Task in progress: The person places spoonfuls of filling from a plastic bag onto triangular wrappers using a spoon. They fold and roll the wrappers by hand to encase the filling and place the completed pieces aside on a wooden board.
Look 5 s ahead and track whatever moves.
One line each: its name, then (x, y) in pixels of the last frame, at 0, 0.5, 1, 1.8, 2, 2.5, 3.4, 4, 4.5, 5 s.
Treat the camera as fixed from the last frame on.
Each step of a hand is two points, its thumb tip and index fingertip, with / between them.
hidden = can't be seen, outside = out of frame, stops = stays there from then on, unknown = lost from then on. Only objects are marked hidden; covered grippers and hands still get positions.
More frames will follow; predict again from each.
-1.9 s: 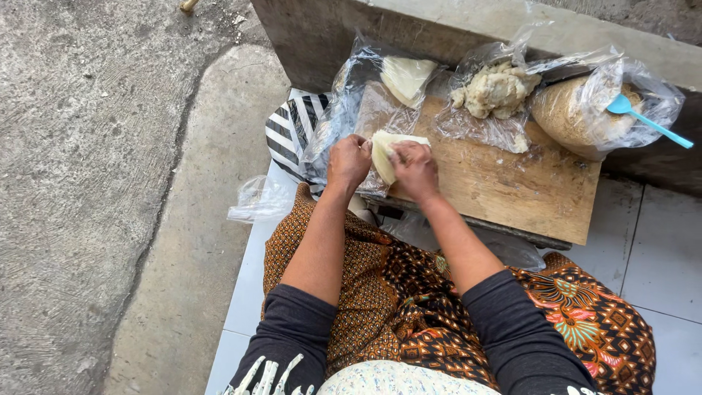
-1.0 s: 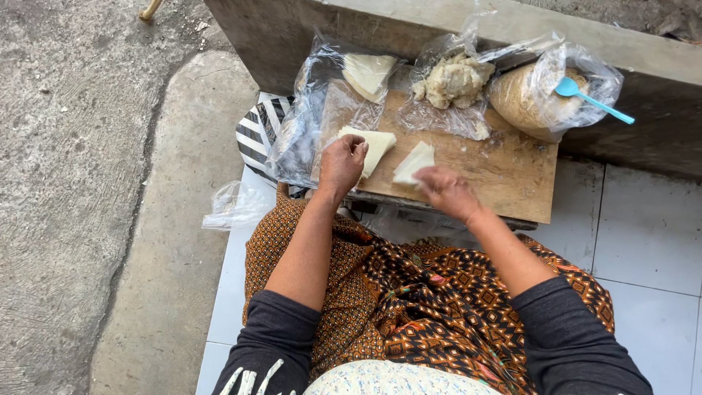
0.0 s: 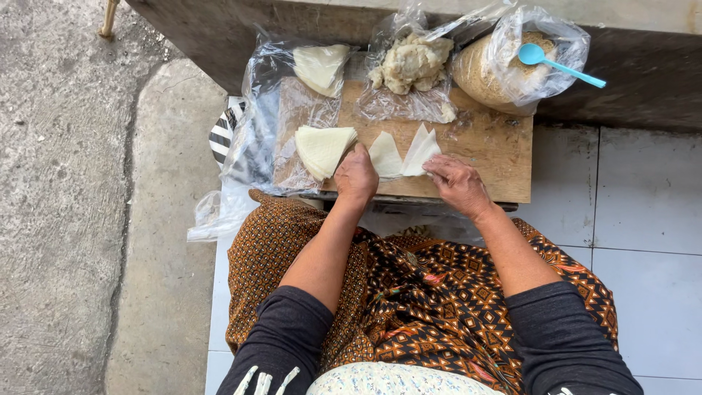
triangular pastry wrapper: (429, 151) (440, 149) (453, 146) (461, 153) (459, 158) (458, 164) stops
triangular pastry wrapper: hidden hidden hidden hidden hidden hidden (439, 122) (494, 154) (499, 137) (497, 154)
left hand: (364, 164)/(363, 154) (367, 162)/(363, 162) (369, 160)/(363, 157) (369, 159)/(364, 159) (365, 160)/(362, 159) (372, 159)/(367, 158) (354, 168)/(360, 162) (364, 161)/(360, 159) (367, 169)/(364, 150) (381, 159)/(381, 148)
right hand: (430, 177)/(424, 168) (431, 178)/(429, 169) (465, 144)/(464, 144) (463, 173)/(458, 169) (474, 182)/(462, 175) (380, 176)/(380, 163) (451, 131)/(448, 125) (513, 172)/(502, 161) (482, 155)/(477, 151) (465, 129)/(448, 103)

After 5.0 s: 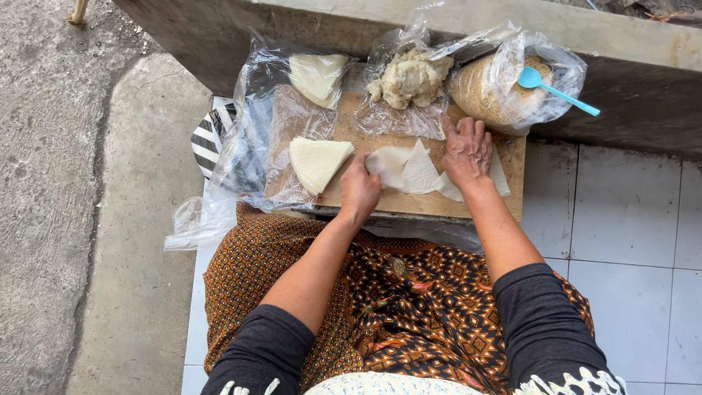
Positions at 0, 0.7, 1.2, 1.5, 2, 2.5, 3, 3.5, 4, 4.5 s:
left hand: (375, 173)/(375, 160) (388, 181)/(389, 168) (403, 206)/(410, 186) (404, 206)/(410, 188) (406, 204)/(411, 189) (405, 202)/(410, 192) (378, 195)/(376, 168) (376, 195)/(373, 168) (422, 197)/(429, 179) (431, 207)/(440, 187)
right hand: (458, 145)/(443, 118) (445, 146)/(436, 141) (453, 138)/(440, 112) (454, 153)/(434, 128) (448, 157)/(421, 144) (443, 154)/(423, 142) (413, 166)/(385, 147) (402, 160)/(388, 142) (478, 169)/(467, 154) (454, 177)/(468, 152)

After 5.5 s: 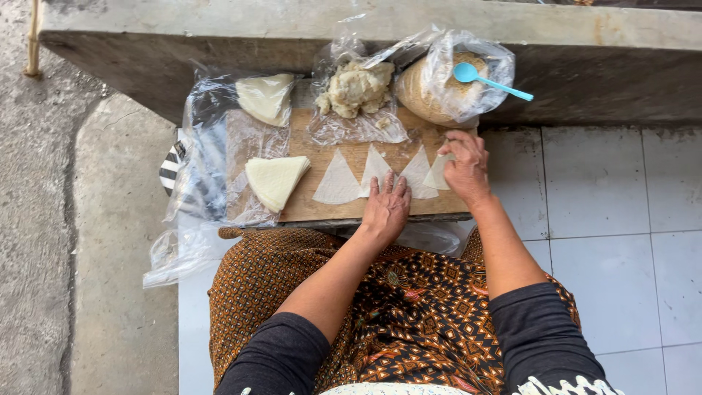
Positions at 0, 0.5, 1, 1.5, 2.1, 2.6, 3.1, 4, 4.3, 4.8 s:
blue plastic spoon: (491, 82) (491, 82) (491, 82) (491, 82) (491, 82) (491, 82) (491, 82) (461, 65) (472, 79) (500, 113)
triangular pastry wrapper: (438, 173) (433, 168) (435, 165) hidden hidden (448, 163) stops
left hand: (398, 203)/(408, 184) (402, 205)/(412, 188) (401, 208)/(407, 194) (400, 207)/(406, 192) (397, 207)/(405, 191) (397, 208)/(400, 195) (395, 209)/(398, 196) (385, 200)/(394, 190) (388, 198)/(395, 192) (389, 203)/(387, 194)
right hand: (454, 160)/(443, 154) (455, 165)/(439, 143) (463, 167)/(444, 142) (441, 165)/(424, 151) (436, 178)/(416, 154) (430, 183)/(423, 183) (432, 198)/(418, 195) (469, 72)/(462, 69) (480, 88)/(476, 78) (503, 126)/(502, 115)

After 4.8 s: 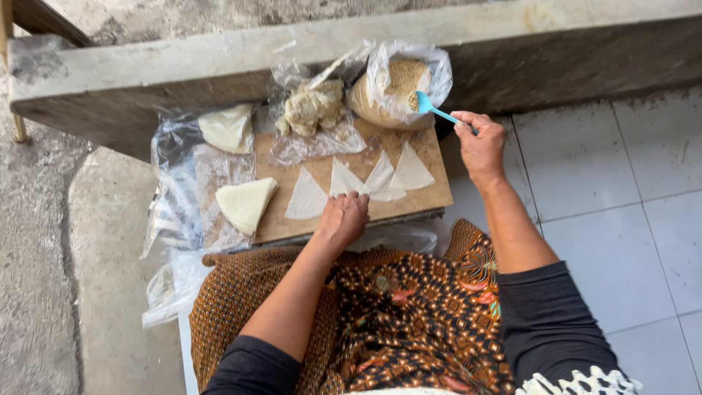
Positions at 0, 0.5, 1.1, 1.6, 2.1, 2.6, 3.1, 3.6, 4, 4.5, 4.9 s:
blue plastic spoon: (443, 114) (436, 170) (435, 170) (437, 168) (442, 166) (413, 182) (401, 183) (417, 83) (436, 81) (440, 88) (390, 175)
left hand: (363, 215)/(360, 207) (359, 217)/(354, 204) (361, 219)/(355, 206) (360, 219)/(355, 207) (360, 219)/(353, 208) (359, 221)/(353, 211) (358, 220)/(351, 208) (354, 219)/(346, 207) (354, 221)/(345, 211) (351, 221)/(344, 210) (349, 223)/(341, 216)
right hand: (457, 123)/(453, 113) (454, 174)/(449, 167) (456, 173)/(451, 167) (458, 173)/(453, 165) (461, 171)/(456, 164) (433, 183)/(427, 177) (424, 190)/(414, 183) (433, 88)/(423, 81) (456, 87)/(449, 80) (456, 96)/(452, 86) (408, 177)/(401, 170)

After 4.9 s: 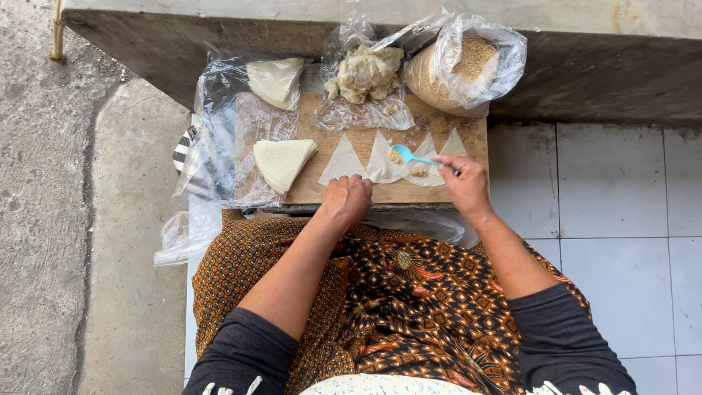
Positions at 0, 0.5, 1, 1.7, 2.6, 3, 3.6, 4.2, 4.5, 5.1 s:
blue plastic spoon: (422, 160) (404, 165) (408, 163) (408, 162) (408, 161) (391, 162) (361, 170) (364, 162) (387, 155) (447, 153)
left hand: (369, 201)/(362, 193) (349, 190)/(339, 178) (344, 190)/(338, 172) (345, 190)/(339, 171) (348, 192)/(339, 179) (342, 191)/(333, 179) (328, 187)/(321, 175) (330, 186)/(321, 175) (332, 187)/(324, 175) (341, 187)/(334, 175)
right hand: (440, 166)/(434, 157) (424, 171)/(416, 163) (429, 168)/(423, 160) (430, 166)/(424, 160) (428, 164)/(423, 158) (413, 166)/(407, 159) (391, 175)/(375, 169) (388, 166)/(383, 160) (407, 161)/(404, 155) (470, 159)/(466, 152)

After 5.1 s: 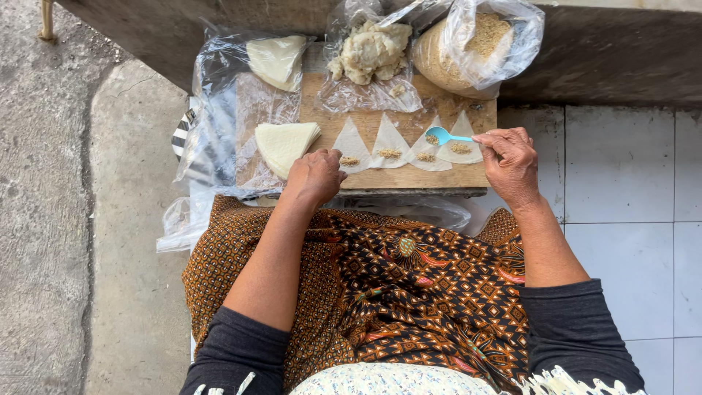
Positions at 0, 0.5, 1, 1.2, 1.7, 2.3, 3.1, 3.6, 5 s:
blue plastic spoon: (456, 138) (491, 137) (505, 48) (499, 48) stops
left hand: (345, 175)/(336, 162) (347, 176)/(338, 166) (324, 165)/(318, 166) (325, 163)/(322, 164) (327, 166)/(326, 161) (346, 153)/(345, 148) (337, 155)/(341, 142) (341, 155)/(347, 155) (343, 154)/(344, 151)
right hand: (479, 145)/(475, 138) (510, 145)/(507, 137) (528, 68)/(517, 53) (518, 64)/(524, 35) (378, 165)/(384, 159) (362, 162)/(363, 156) (360, 169)/(356, 162) (364, 162)/(358, 156) (365, 155)/(360, 150)

